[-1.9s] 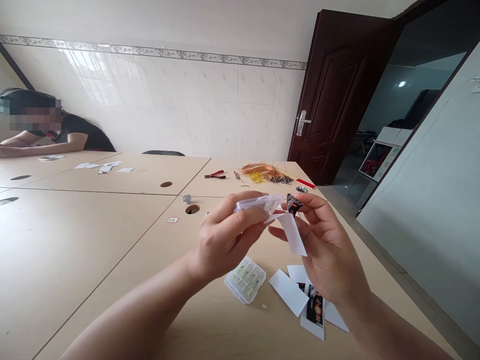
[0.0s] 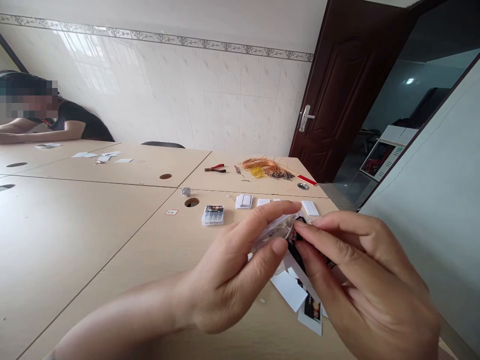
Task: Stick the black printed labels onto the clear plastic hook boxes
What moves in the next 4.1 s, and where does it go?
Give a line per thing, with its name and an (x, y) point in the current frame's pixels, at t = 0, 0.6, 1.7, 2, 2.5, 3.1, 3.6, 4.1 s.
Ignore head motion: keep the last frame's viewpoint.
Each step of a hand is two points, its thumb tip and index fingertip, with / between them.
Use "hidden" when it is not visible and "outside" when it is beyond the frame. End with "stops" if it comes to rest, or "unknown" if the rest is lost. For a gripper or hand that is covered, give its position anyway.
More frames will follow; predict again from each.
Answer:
white label backing paper: (304, 278) (303, 277) (302, 278) (305, 282) (305, 282) (311, 288) stops
left hand: (285, 240)/(303, 209) (289, 235)/(302, 212) (285, 232)/(302, 216) (283, 229)/(301, 216) (280, 231)/(302, 217) (297, 245)/(305, 218) (302, 250)/(304, 221) (297, 250)/(302, 218)
right hand: (309, 243)/(292, 230) (310, 243)/(294, 226) (312, 245)/(301, 220) (308, 245)/(295, 229) (307, 242)/(293, 228) (312, 245)/(296, 230) (311, 249)/(295, 235) (307, 247)/(293, 228)

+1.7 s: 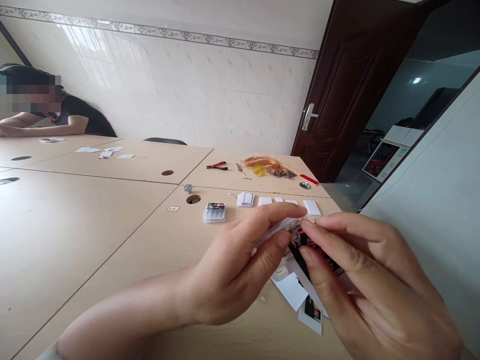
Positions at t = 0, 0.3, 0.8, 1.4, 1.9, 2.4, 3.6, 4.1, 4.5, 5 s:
clear plastic box of silver hooks: (279, 236) (279, 237) (278, 238) (275, 243) (276, 245) (276, 241) (278, 238) (278, 238) (274, 242) (274, 246)
white label backing paper: (306, 282) (309, 286) (309, 286) (314, 292) (317, 295) (313, 293) (309, 291) (309, 291) (305, 291) (300, 295)
left hand: (289, 234)/(307, 218) (287, 231)/(305, 218) (284, 232)/(307, 219) (301, 248)/(310, 220) (306, 253)/(309, 223) (301, 253)/(307, 220) (288, 239)/(306, 218) (289, 238)/(308, 221) (287, 234)/(305, 223) (287, 232)/(293, 227)
right hand: (316, 247)/(306, 222) (312, 248)/(299, 231) (312, 244)/(298, 230) (316, 247)/(300, 232) (315, 252)/(299, 238) (311, 249)/(298, 230) (312, 248)/(298, 228) (310, 249)/(298, 230) (309, 250)/(295, 229) (299, 260)/(294, 232)

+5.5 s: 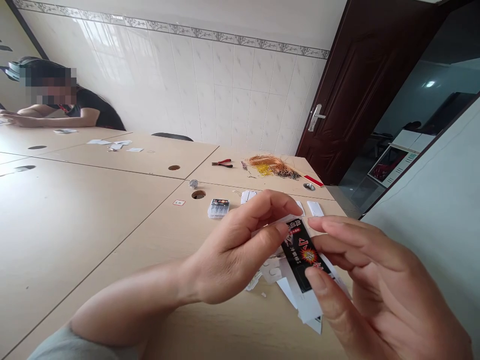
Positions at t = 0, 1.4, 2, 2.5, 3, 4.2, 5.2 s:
clear plastic box of silver hooks: (283, 252) (282, 264) (282, 264) (281, 264) (281, 259) (279, 245) (275, 243)
black printed label: (303, 255) (311, 271) (310, 271) (309, 271) (307, 268) (306, 239) (289, 240)
white label backing paper: (307, 295) (324, 313) (322, 316) (319, 317) (310, 310) (326, 282) (309, 278)
left hand: (289, 221)/(301, 220) (292, 244)/(320, 225) (294, 245)/(326, 226) (296, 247)/(329, 224) (304, 232)/(328, 225) (273, 190)/(306, 195) (294, 230)/(298, 207)
right hand: (316, 268)/(324, 226) (317, 258)/(309, 260) (318, 265)/(307, 265) (316, 271)/(302, 267) (308, 273)/(297, 258) (322, 264)/(318, 233) (305, 244)/(301, 226)

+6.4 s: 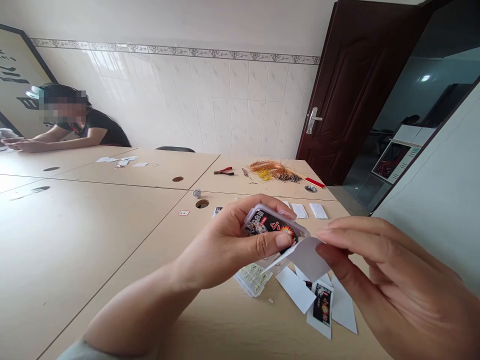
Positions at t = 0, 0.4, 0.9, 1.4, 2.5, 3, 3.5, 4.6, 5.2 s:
clear plastic box of silver hooks: (273, 235) (269, 231) (265, 227) (266, 224) (272, 228) (239, 234) (210, 221) (223, 213) (223, 213)
black printed label: (273, 227) (269, 223) (265, 218) (269, 210) (276, 213) (244, 227) (211, 218) (223, 209) (223, 209)
white label backing paper: (304, 259) (313, 254) (313, 247) (319, 240) (325, 243) (326, 293) (326, 300) (317, 279) (299, 285)
left hand: (296, 234)/(295, 224) (292, 227)/(287, 218) (285, 218)/(277, 211) (276, 198)/(277, 197) (263, 181)/(287, 202) (243, 214)/(249, 219) (215, 212)/(215, 206) (279, 263)/(277, 233) (271, 295)/(293, 322)
right hand: (330, 249)/(318, 241) (338, 243)/(323, 237) (340, 232)/(327, 227) (345, 246)/(315, 232) (351, 250)/(319, 233) (340, 282)/(323, 278) (339, 296)/(323, 289) (328, 271)/(321, 265) (319, 277)/(304, 257)

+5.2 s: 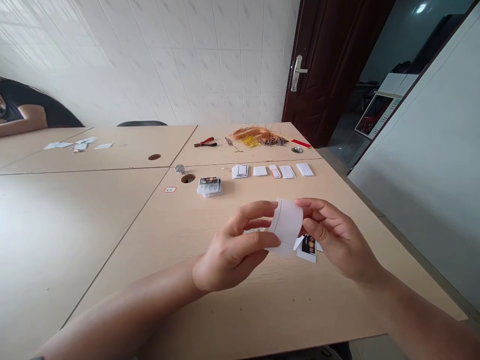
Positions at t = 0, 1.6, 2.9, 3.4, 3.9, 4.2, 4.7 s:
white label backing paper: (285, 226) (293, 166) (305, 169) stops
black label on white backing: (285, 235) (285, 235) (285, 235) (285, 235) (285, 235) (285, 235) (298, 217)
left hand: (262, 240)/(282, 255) (249, 198)/(248, 198) (245, 195)/(244, 195) (245, 195)/(244, 196) (248, 196)/(247, 196) (259, 230)/(259, 209) (267, 244)/(267, 210)
right hand: (303, 218)/(290, 206) (285, 170)/(289, 167) unknown

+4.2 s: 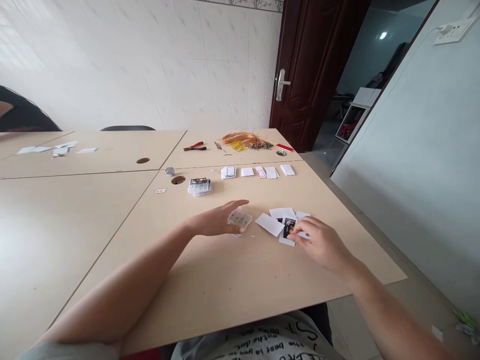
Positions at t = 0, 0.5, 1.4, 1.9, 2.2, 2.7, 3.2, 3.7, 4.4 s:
clear plastic box of silver hooks: (199, 184) (199, 184) (199, 184) (199, 184) (200, 184) (201, 230) (66, 182) (66, 188) (66, 188)
black printed label: (199, 181) (199, 181) (199, 181) (199, 181) (200, 181) (204, 223) (148, 208) (65, 186) (65, 186)
clear hook box with black label: (199, 190) (199, 190) (199, 190) (199, 190) (199, 189) (204, 235) (69, 186) (66, 193) (66, 193)
black label on white backing: (269, 224) (279, 209) (247, 201) (267, 219) stops
black label on white backing: (289, 230) (289, 230) (288, 229) (286, 209) (286, 210) (288, 214) (288, 214) (288, 213) (290, 207)
white-backed label sheet: (303, 217) (303, 217) (303, 226) stops
left hand: (246, 221)/(246, 204) (251, 231)/(253, 204) (247, 205)/(246, 196) (233, 195)/(230, 175) (201, 190)/(202, 179) (196, 240)/(210, 219) (104, 165)/(122, 166) (222, 199)/(217, 173) (232, 237)/(241, 205)
right hand: (294, 227)/(301, 237) (285, 208)/(285, 208) (288, 221)/(286, 213) (284, 207)/(282, 200) (285, 207)/(282, 201) (287, 210)/(284, 204) (287, 209)/(283, 204) (287, 209)/(283, 203) (289, 197)/(289, 194)

